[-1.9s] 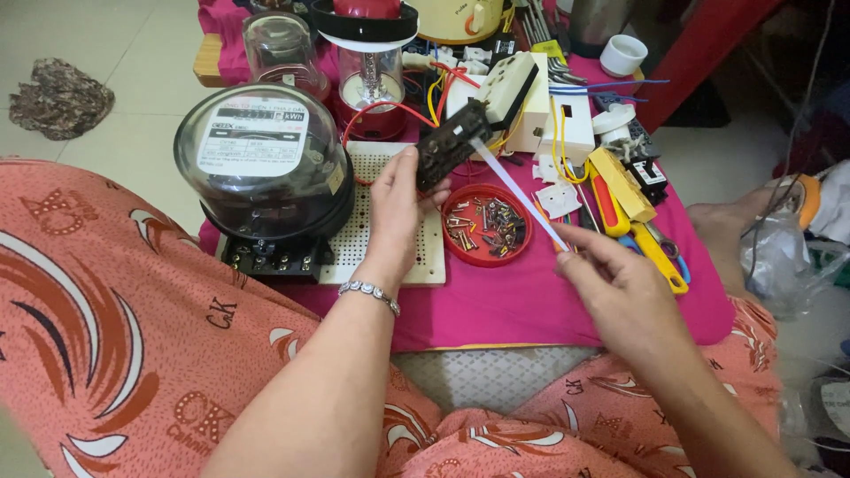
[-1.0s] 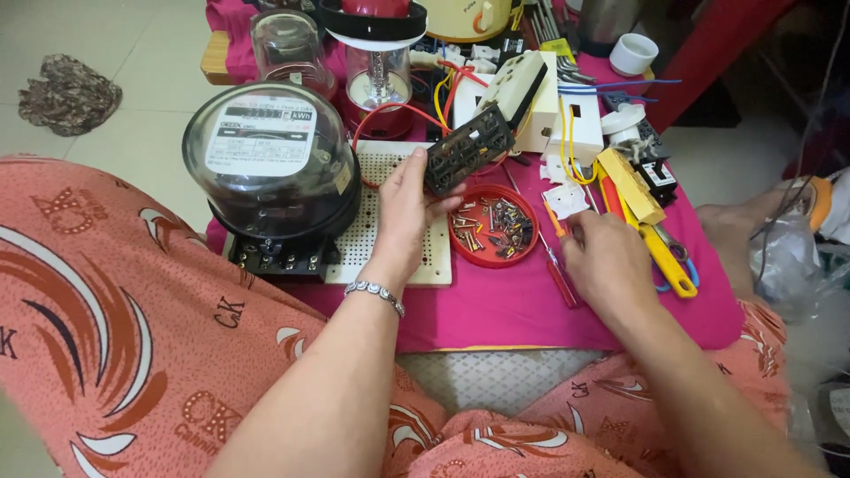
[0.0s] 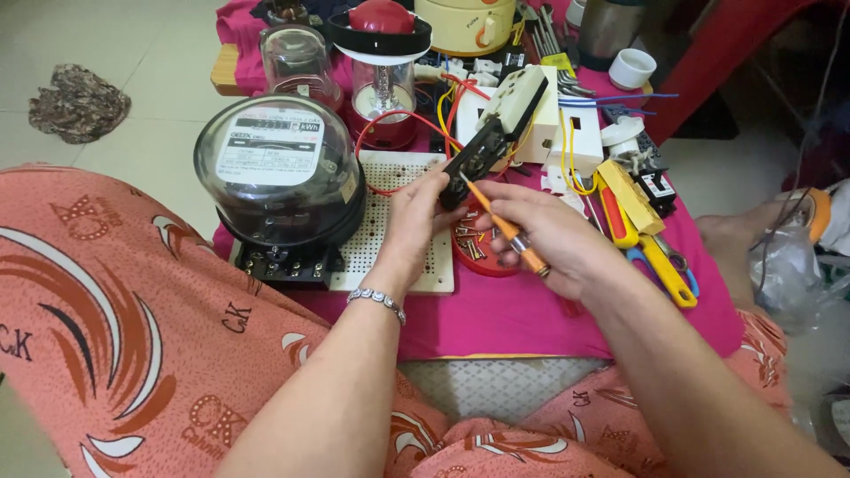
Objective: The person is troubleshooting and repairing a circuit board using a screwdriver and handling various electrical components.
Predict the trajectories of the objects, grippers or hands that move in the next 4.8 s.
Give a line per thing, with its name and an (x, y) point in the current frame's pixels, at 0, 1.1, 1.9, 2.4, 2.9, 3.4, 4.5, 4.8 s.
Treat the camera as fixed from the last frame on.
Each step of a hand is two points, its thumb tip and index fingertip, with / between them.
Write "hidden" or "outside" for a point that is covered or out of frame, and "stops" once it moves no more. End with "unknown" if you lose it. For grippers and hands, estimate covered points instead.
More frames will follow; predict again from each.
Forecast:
small orange tester screwdriver: (506, 227) (501, 231) (507, 233) (500, 230) (504, 229) (502, 228) (482, 218) (484, 203)
right hand: (496, 205)/(487, 183) (487, 201)/(482, 177) (489, 203)/(484, 182) (480, 199)/(479, 175) (482, 199)/(479, 175) (481, 198)/(478, 177) (472, 200)/(473, 183) (479, 207)/(474, 185)

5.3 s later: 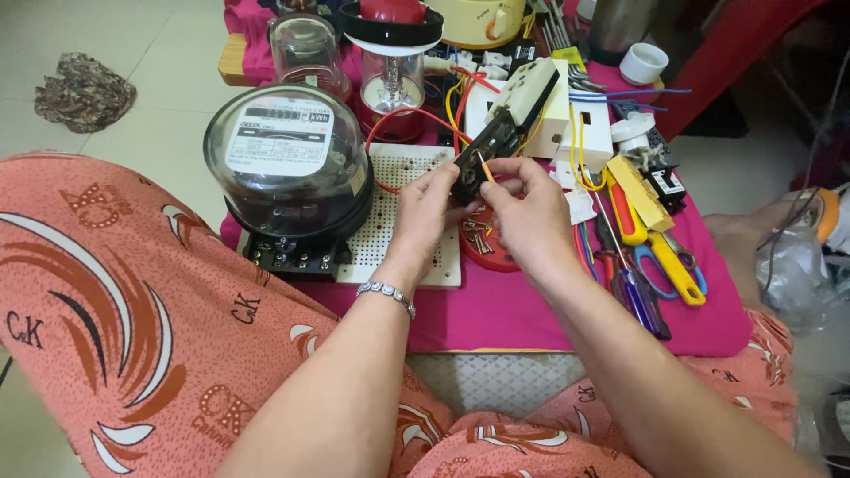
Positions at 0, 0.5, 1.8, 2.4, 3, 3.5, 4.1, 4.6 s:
black electrical socket block: (485, 155) (488, 170) (495, 174) (491, 173) (491, 172) (490, 166) stops
small orange tester screwdriver: (493, 185) (540, 162) (527, 177) (523, 176) (513, 175) (508, 177) (526, 206) (531, 214)
left hand: (456, 170)/(464, 163) (458, 176)/(468, 167) (498, 199)/(491, 180) (498, 207)/(491, 174) (495, 204)/(489, 174) (489, 201)/(481, 168) stops
right hand: (490, 191)/(490, 174) (509, 165)/(511, 146) (506, 185)/(512, 181) (494, 190)/(500, 181) (493, 194)/(492, 185) (498, 190)/(497, 194) (497, 191)/(492, 212) (501, 183)/(509, 195)

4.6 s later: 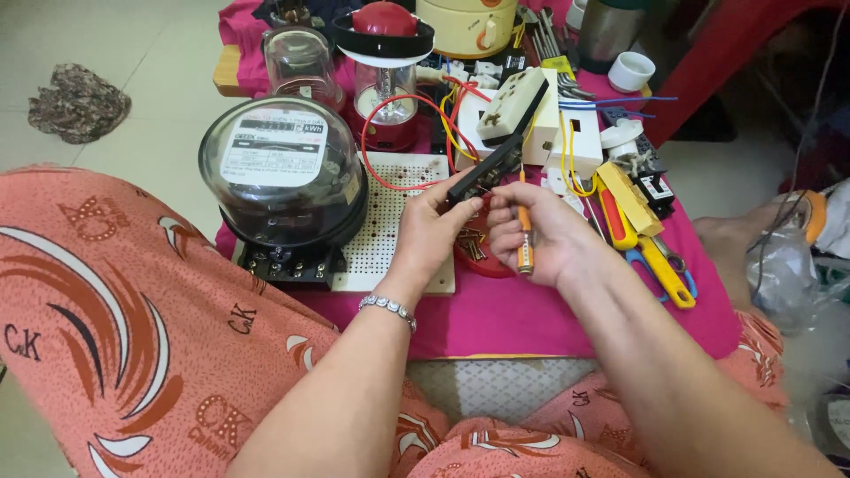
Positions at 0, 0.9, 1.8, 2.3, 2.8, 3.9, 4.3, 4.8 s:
black electrical socket block: (483, 170) (501, 168) (513, 169) (512, 173) (507, 175) (441, 160) (429, 158) (436, 154)
long red-handled screwdriver: hidden hidden hidden hidden hidden (548, 253) (546, 246) (560, 233)
small orange tester screwdriver: (525, 220) (536, 232) (540, 229) (541, 230) (535, 233) (558, 237) stops
looped red wire: (401, 96) (401, 96) (404, 88) (401, 68) (423, 85) stops
left hand: (481, 204)/(474, 171) (490, 187)/(479, 164) (451, 170)/(467, 176) (409, 213)/(414, 151) (450, 184)/(460, 150) (438, 178)/(428, 163) (432, 176)/(415, 160) (435, 179)/(418, 160)
right hand: (495, 190)/(503, 202) (512, 186)/(511, 199) (530, 165)/(530, 186) (533, 171)/(519, 184) (524, 177)/(519, 191) (569, 242)/(563, 212) (555, 271)/(556, 244) (569, 258)/(573, 235)

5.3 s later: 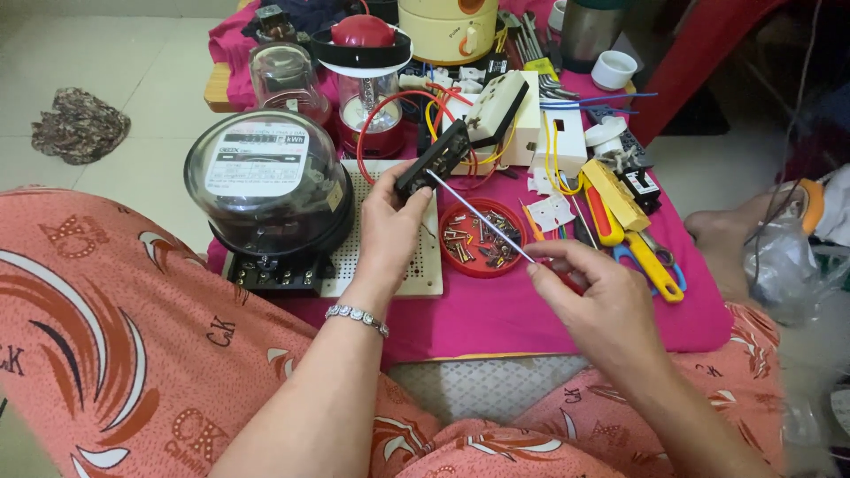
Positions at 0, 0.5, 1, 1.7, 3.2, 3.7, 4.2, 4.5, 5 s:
long red-handled screwdriver: (511, 244) (513, 245) (514, 245) (515, 255) (500, 258) stops
right hand: (531, 275)/(526, 253) (535, 272)/(528, 254) (531, 277)/(528, 252) (530, 291)/(540, 266) (527, 276)/(516, 282) (543, 263)/(514, 277) (532, 274)/(496, 293) (515, 299)/(510, 271) (520, 280)/(505, 266)

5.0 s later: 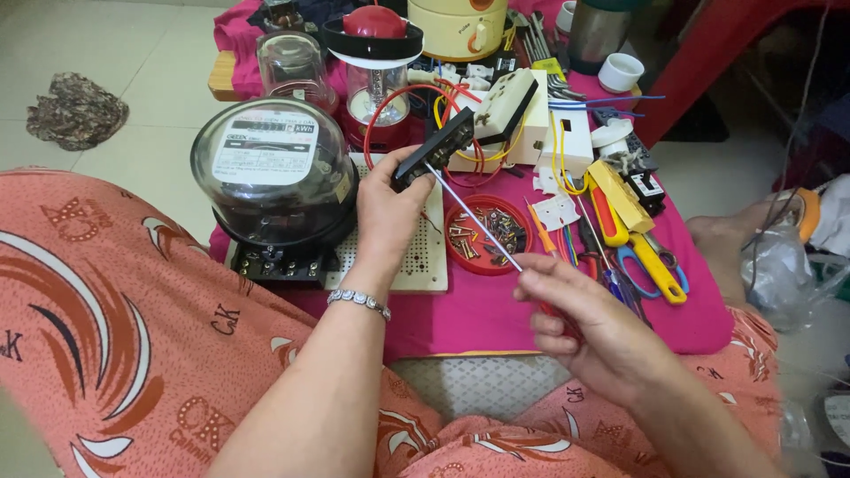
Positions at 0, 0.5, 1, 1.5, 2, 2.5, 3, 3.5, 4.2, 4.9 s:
black electrical socket block: (434, 149) (438, 151) (441, 152) (442, 153) (441, 155) (441, 153) (429, 147) (422, 136) (435, 142) (444, 145)
long red-handled screwdriver: (505, 254) (509, 256) (513, 258) (512, 259) (510, 260) (511, 257) (507, 255) (521, 252) (522, 254) (525, 263)
left hand: (426, 181)/(425, 153) (429, 184)/(430, 159) (431, 185)/(432, 159) (431, 186)/(432, 161) (429, 188)/(432, 162) (432, 186)/(433, 160) (425, 179)/(419, 154) (413, 163)/(406, 144) (417, 170)/(418, 149) (426, 174)/(430, 150)
right hand: (528, 276)/(512, 262) (534, 270)/(517, 269) (544, 267)/(521, 264) (544, 266)/(512, 260) (530, 274)/(505, 257) (533, 272)/(502, 247) (526, 267)/(502, 243) (536, 269)/(523, 244) (537, 270)/(522, 247) (549, 271)/(520, 253)

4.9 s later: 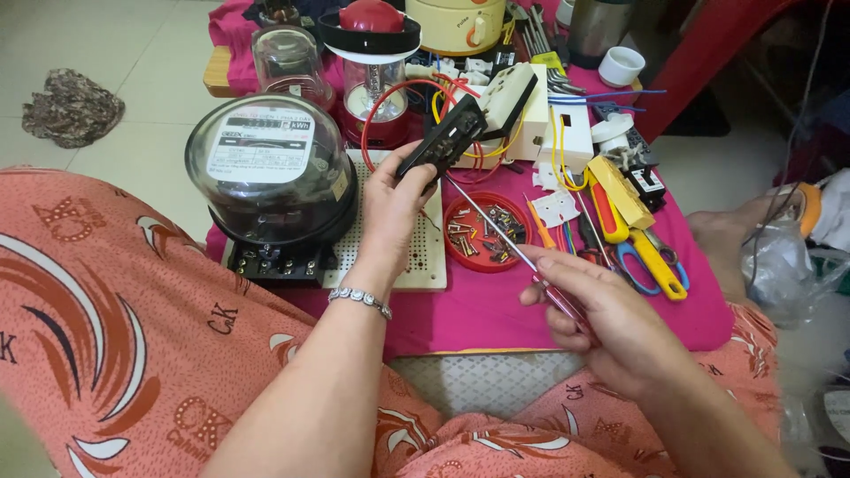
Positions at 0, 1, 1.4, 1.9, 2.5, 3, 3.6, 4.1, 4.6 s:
black electrical socket block: (442, 141) (504, 245) (510, 257) (617, 223) (621, 136) (608, 127) (606, 125) (597, 125) (597, 125)
long red-handled screwdriver: (525, 259) (589, 236) (571, 247) (686, 240) (687, 140) (661, 132) (659, 123) (646, 150) (488, 161)
looped red wire: (405, 82) (405, 82) (405, 82) (405, 82) (405, 82) (405, 82) (405, 82) (405, 82) (367, 103)
left hand: (425, 170)/(429, 146) (484, 202)/(499, 194) (500, 210)/(498, 197) (484, 197)/(489, 196) (467, 171)/(474, 166) (470, 179)/(477, 169) (467, 179)/(477, 171) (421, 167)/(411, 148) (410, 167)/(381, 143)
right hand: (549, 267)/(519, 249) (566, 254)/(549, 242) (546, 272)/(536, 270) (649, 246)/(645, 245) (646, 147)/(647, 149) (627, 132)/(636, 133) (627, 127)/(632, 124) (606, 180)/(603, 178) (485, 204)/(488, 185)

